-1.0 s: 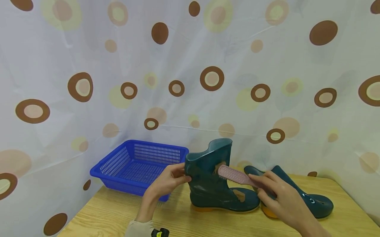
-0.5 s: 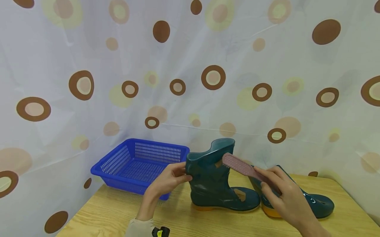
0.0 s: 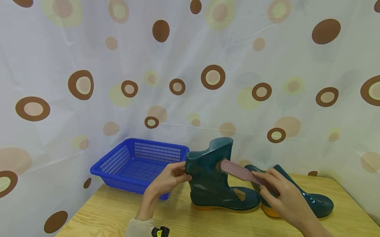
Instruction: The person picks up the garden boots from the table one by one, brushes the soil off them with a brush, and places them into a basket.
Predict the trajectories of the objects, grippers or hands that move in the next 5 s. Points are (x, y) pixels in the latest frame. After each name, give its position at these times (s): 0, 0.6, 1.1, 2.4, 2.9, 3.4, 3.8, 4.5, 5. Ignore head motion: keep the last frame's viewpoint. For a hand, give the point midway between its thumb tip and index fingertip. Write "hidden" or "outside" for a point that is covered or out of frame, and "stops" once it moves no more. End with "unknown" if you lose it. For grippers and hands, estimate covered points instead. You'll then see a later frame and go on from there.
pink scrubbing brush: (247, 175) (249, 171) (247, 182) (253, 185) (249, 190) (245, 191) (244, 195) (248, 194) (252, 192)
left hand: (199, 168) (199, 168) (199, 168) (198, 164) (197, 159) (192, 157) stops
right hand: (257, 178) (259, 175) (257, 183) (259, 186) (254, 190) (249, 191) (248, 196) (252, 195) (255, 194)

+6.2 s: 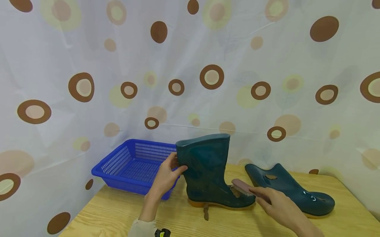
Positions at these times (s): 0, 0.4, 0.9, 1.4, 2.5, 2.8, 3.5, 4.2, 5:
right hand: (253, 191) (250, 189) (255, 193) (250, 193) (252, 195) (252, 197) (254, 194) (257, 196) (258, 198)

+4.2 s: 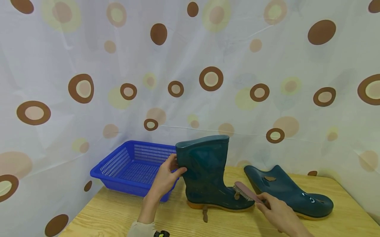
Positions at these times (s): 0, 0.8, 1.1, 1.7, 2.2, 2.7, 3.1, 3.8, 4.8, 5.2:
pink scrubbing brush: (254, 197) (254, 198) (257, 198) (257, 198) (260, 200) (260, 193) (258, 198) (264, 200) (264, 200) (267, 200)
right hand: (256, 198) (257, 200) (259, 199) (259, 199) (263, 201) (261, 194) (260, 199) (267, 201) (267, 200) (270, 201)

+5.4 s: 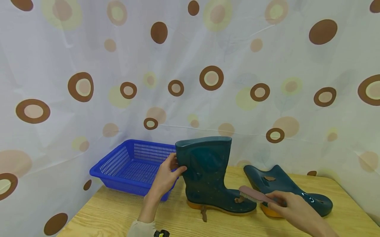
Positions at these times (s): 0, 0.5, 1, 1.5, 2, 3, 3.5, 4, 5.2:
pink scrubbing brush: (263, 197) (256, 201) (259, 205) (256, 201) (258, 208) (250, 177) stops
left hand: (190, 159) (190, 159) (190, 159) (191, 159) (190, 160) (191, 163) (192, 164) (188, 155) (224, 163)
right hand: (266, 198) (260, 201) (263, 204) (260, 201) (262, 206) (254, 177) stops

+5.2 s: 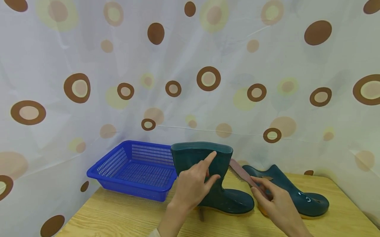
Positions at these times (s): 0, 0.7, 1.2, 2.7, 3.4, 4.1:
dark teal rubber boot: (207, 184) (206, 183) (206, 185) (221, 190) stops
pink scrubbing brush: (249, 179) (245, 184) (242, 183) (239, 190) (239, 190) (246, 182)
left hand: (221, 163) (224, 166) (217, 162) (207, 155) (212, 159) (209, 159)
right hand: (251, 179) (248, 184) (247, 182) (243, 188) (244, 189) (253, 183)

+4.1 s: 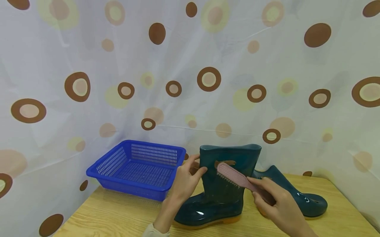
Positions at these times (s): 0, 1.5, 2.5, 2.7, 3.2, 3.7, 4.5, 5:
pink scrubbing brush: (245, 182) (246, 186) (247, 183) (247, 183) (254, 175) (256, 174) (250, 183) (254, 176)
right hand: (252, 183) (253, 186) (254, 183) (254, 183) (261, 177) (263, 176) (258, 183) (261, 179)

